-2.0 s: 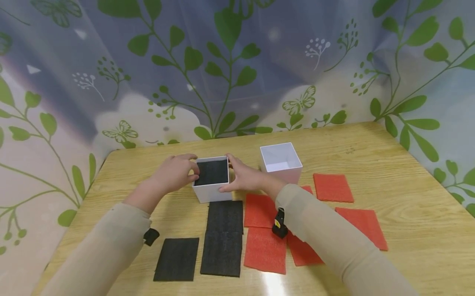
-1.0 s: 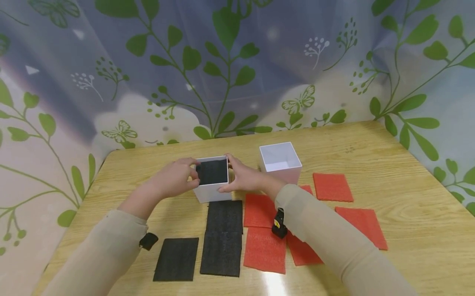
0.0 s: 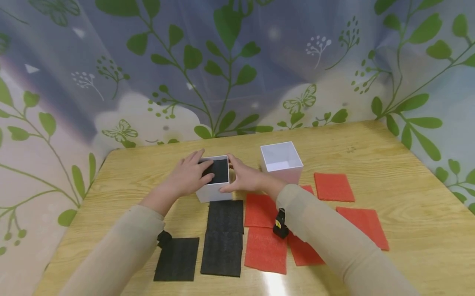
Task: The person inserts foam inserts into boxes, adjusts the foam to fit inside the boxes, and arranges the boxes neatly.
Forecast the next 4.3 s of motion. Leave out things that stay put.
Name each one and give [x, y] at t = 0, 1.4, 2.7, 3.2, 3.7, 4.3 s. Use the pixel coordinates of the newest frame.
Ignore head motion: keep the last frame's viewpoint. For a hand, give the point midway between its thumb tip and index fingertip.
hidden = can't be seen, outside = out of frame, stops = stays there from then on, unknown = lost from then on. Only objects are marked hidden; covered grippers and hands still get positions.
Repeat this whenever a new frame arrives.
left hand: [215, 167] [205, 171] [220, 171] [224, 175] [227, 175] [228, 176]

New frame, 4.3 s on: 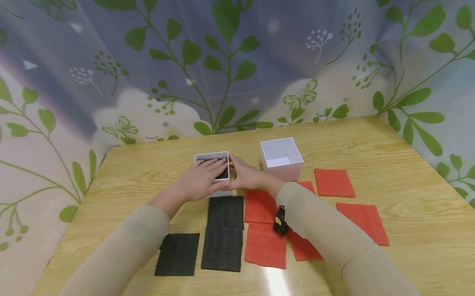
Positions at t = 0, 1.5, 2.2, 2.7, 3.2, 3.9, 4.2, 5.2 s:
left hand: [228, 173] [205, 181] [226, 183] [228, 184] [217, 198] [200, 239] [193, 247] [193, 250]

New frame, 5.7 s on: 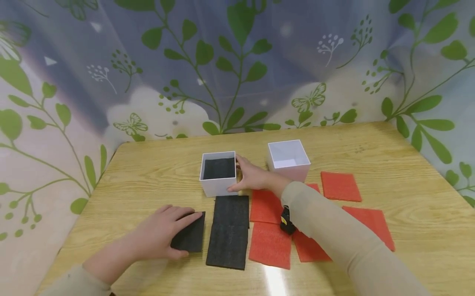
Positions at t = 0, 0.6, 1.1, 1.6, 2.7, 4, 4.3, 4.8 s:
black foam square: [189, 234] [195, 192] [203, 174] [209, 168] [220, 164] [220, 164] [221, 166] [225, 170]
left hand: [199, 229] [204, 192] [211, 173] [215, 169] [226, 165] [223, 165] [224, 171] [233, 170]

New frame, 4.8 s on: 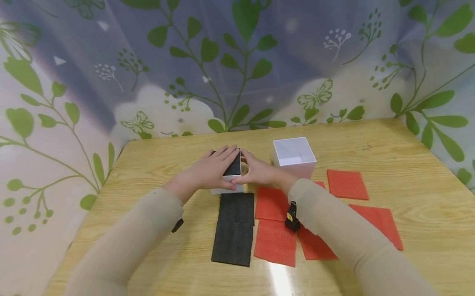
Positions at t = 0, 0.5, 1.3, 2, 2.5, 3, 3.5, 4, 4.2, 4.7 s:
black foam square: [230, 167] [228, 164] [224, 160] [222, 158] [223, 159] [224, 163] stops

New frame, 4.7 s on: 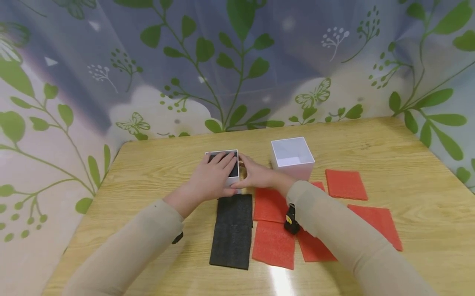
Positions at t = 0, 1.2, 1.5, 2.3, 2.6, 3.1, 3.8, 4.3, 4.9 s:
left hand: [237, 173] [231, 181] [221, 181] [217, 178] [220, 176] [235, 177] [238, 179] [239, 174] unknown

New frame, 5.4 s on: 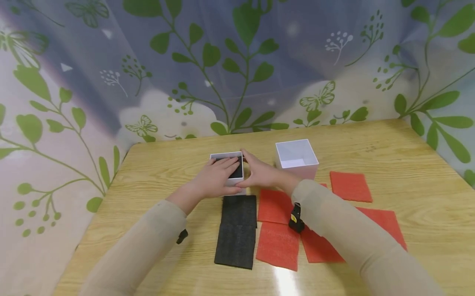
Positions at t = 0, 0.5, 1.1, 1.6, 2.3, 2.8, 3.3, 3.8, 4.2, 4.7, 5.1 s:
left hand: [241, 174] [231, 180] [218, 182] [217, 181] [239, 181] [241, 182] [227, 165] [228, 167] [234, 195] [240, 226] [247, 242]

